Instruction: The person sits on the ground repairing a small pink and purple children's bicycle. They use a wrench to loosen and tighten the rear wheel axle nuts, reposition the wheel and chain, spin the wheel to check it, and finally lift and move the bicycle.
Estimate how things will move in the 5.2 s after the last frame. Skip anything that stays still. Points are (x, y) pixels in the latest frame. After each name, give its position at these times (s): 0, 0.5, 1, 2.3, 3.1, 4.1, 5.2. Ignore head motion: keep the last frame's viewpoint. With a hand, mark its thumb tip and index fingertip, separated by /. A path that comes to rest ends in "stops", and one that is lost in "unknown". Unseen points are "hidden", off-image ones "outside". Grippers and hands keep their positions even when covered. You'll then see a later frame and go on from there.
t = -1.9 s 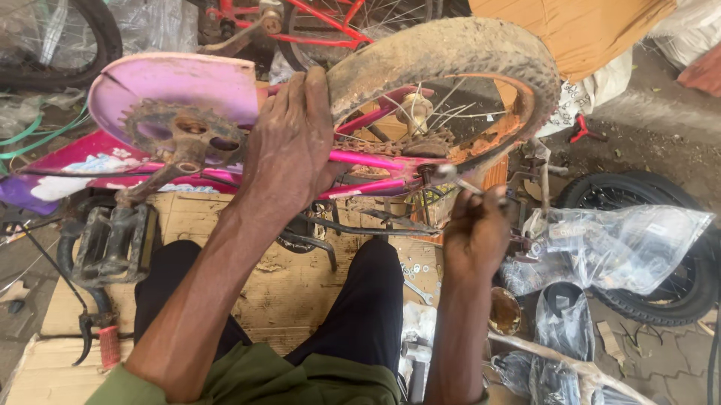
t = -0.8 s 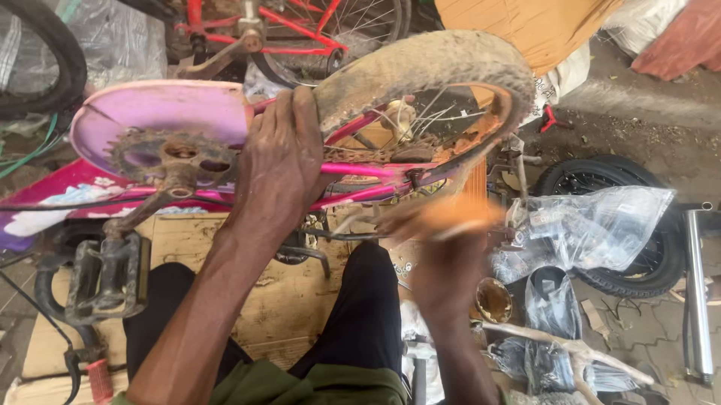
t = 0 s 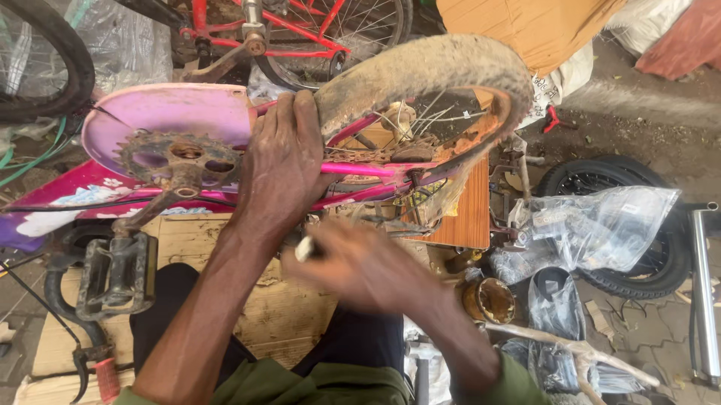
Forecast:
short steel wrench: (315, 240) (456, 184) (398, 213) (434, 223) (433, 187) (419, 222) hidden
left hand: (333, 169)/(311, 96) (336, 180)/(306, 99) (329, 173)/(308, 97) (333, 173)/(310, 95) (334, 177)/(306, 95) (366, 109)/(328, 61) (354, 183)/(348, 142)
right hand: (317, 266)/(306, 243) (491, 178)/(493, 180) (383, 223)/(357, 208) (404, 193)/(407, 185) (444, 191)/(445, 190) (398, 224)/(372, 216) (430, 171)/(435, 149)

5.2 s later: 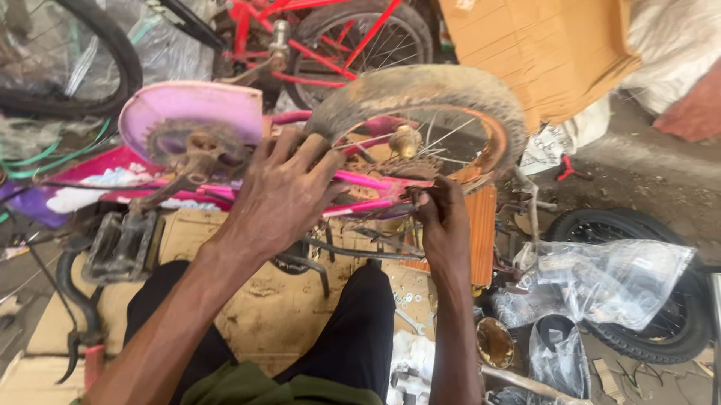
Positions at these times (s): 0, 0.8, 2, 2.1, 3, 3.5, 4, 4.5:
pink and purple children's bicycle: (268, 180) (265, 177) (250, 174) (249, 173) (240, 176) (247, 180) (247, 171) (247, 171)
left hand: (344, 193)/(342, 155) (334, 171)/(338, 163) (307, 180)/(305, 120) (307, 178)/(305, 118) (301, 174)/(305, 136) (294, 171)/(305, 129) (297, 170)/(303, 130) (292, 171)/(296, 137)
right hand: (423, 194)/(430, 174) (436, 228)/(438, 220) (340, 108)/(346, 51) (313, 102)/(314, 32) (289, 79)/outside (379, 149)/(359, 82) (380, 139)/(355, 80) (430, 206)/(418, 136)

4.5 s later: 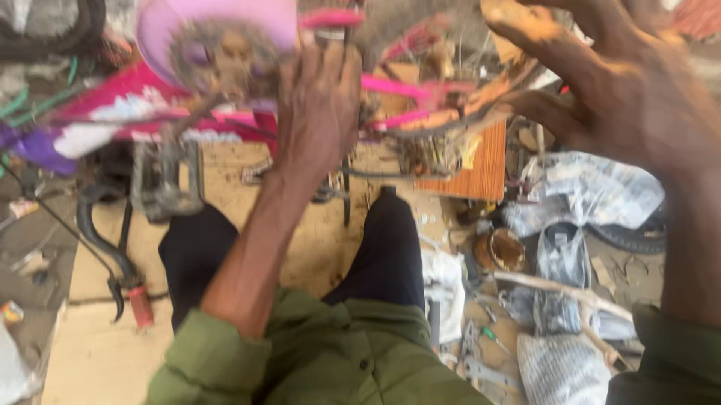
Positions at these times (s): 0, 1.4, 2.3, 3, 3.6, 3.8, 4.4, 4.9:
pink and purple children's bicycle: (299, 96) hidden (262, 96) (259, 86) (257, 90) (259, 86) (281, 129) (259, 135)
dark oil bottle with yellow cap: hidden hidden (343, 270) (295, 265) (302, 260) (308, 256) (400, 257) (462, 226)
right hand: (507, 109)/(502, 33) (456, 203)/(498, 225) (413, 222)/(431, 183) (388, 209)/(403, 171) (389, 206)/(405, 169) (389, 206)/(407, 169) (435, 248)/(425, 231) (456, 215)/(488, 214)

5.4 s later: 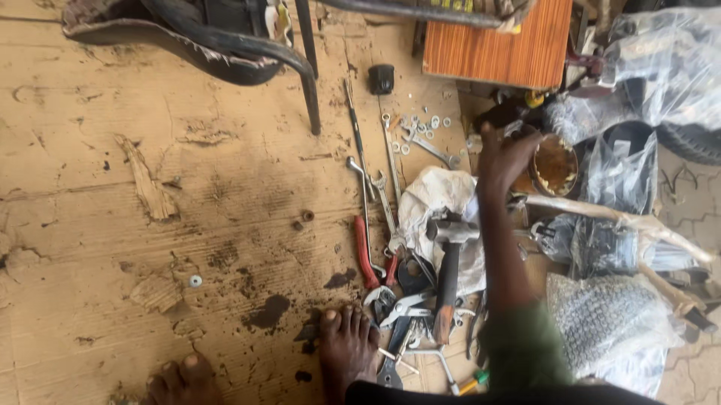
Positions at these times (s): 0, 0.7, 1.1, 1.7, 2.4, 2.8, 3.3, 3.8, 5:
pink and purple children's bicycle: (214, 23) outside outside outside outside outside outside outside outside
long double-ended ring spanner: (392, 160) (377, 178) (238, 67) (195, 44) outside (216, 48) (234, 39) (310, 73) (289, 95)
left hand: (312, 265)/(338, 268) outside outside outside outside outside outside outside outside
right hand: (481, 115)/(518, 115) (393, 146)/(389, 142) outside outside outside/(328, 20) outside/(200, 11) outside outside outside

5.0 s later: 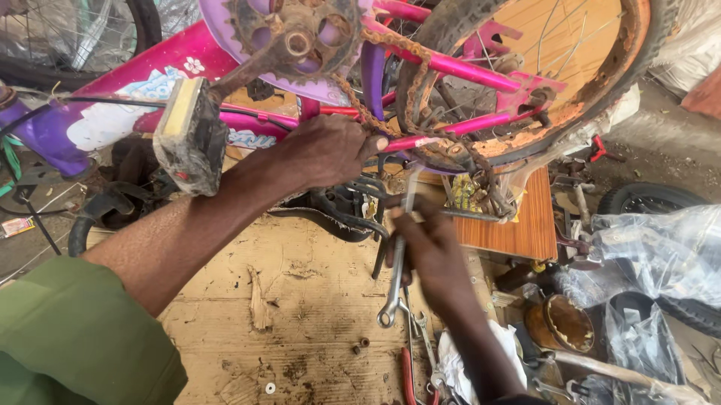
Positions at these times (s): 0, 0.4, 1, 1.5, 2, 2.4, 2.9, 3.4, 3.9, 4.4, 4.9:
long double-ended ring spanner: (400, 245) (374, 231) (471, 217) (426, 235) (409, 207) (406, 213) (417, 263) (372, 312) (387, 353) (407, 257) (366, 212)
left hand: (380, 141)/(344, 155) (383, 140)/(347, 154) (380, 143)/(344, 155) (382, 141)/(342, 154) (381, 143)/(343, 154) (373, 151)/(347, 145) (370, 143)/(374, 130) (400, 158)/(408, 151) (411, 160)/(415, 152) (389, 154)/(387, 141) (373, 151)/(376, 137)
right hand: (401, 210)/(389, 205) (377, 201)/(371, 200) (433, 178)/(413, 179) (420, 197)/(407, 193) (433, 172)/(420, 167) (439, 170)/(422, 162) (402, 217)/(407, 206) (366, 311)/(357, 303) (381, 352)/(375, 348) (409, 210)/(399, 210) (385, 171)/(381, 173)

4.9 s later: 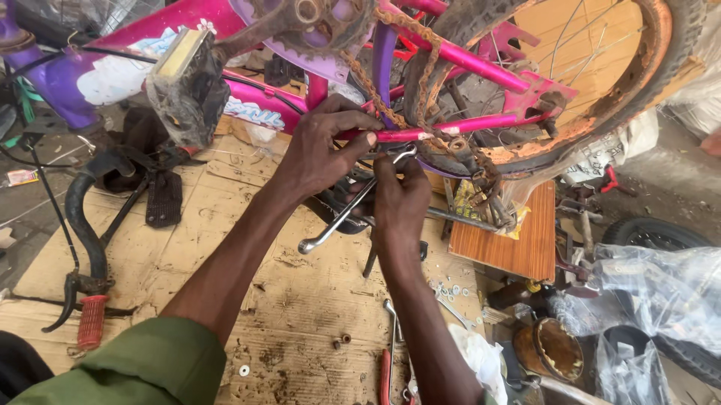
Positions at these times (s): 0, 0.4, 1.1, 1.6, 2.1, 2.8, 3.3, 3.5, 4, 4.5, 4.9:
pink and purple children's bicycle: (330, 88) (329, 87) (329, 91) (331, 92) (332, 93) (352, 83) (355, 62) (339, 84) stops
long double-ended ring spanner: (358, 200) (462, 227) (423, 210) (363, 272) (353, 300) stops
left hand: (372, 140)/(377, 126) (385, 155)/(376, 130) (381, 121)/(372, 132) (385, 131)/(378, 129) (372, 147)/(365, 110) (386, 88)/(371, 92) (389, 103)/(366, 108) (399, 104)/(366, 106) (424, 128)/(416, 118) (441, 137)/(389, 105) (436, 139)/(376, 108)
right hand: (381, 160)/(378, 163) (432, 181)/(421, 194) (420, 202)/(403, 204) (365, 257)/(360, 253) (478, 195)/(469, 188) (527, 176)/(533, 164) (655, 96)/(665, 89) (566, 161)/(574, 163) (496, 167)/(483, 152) (499, 165)/(494, 149) (501, 151)/(503, 137)

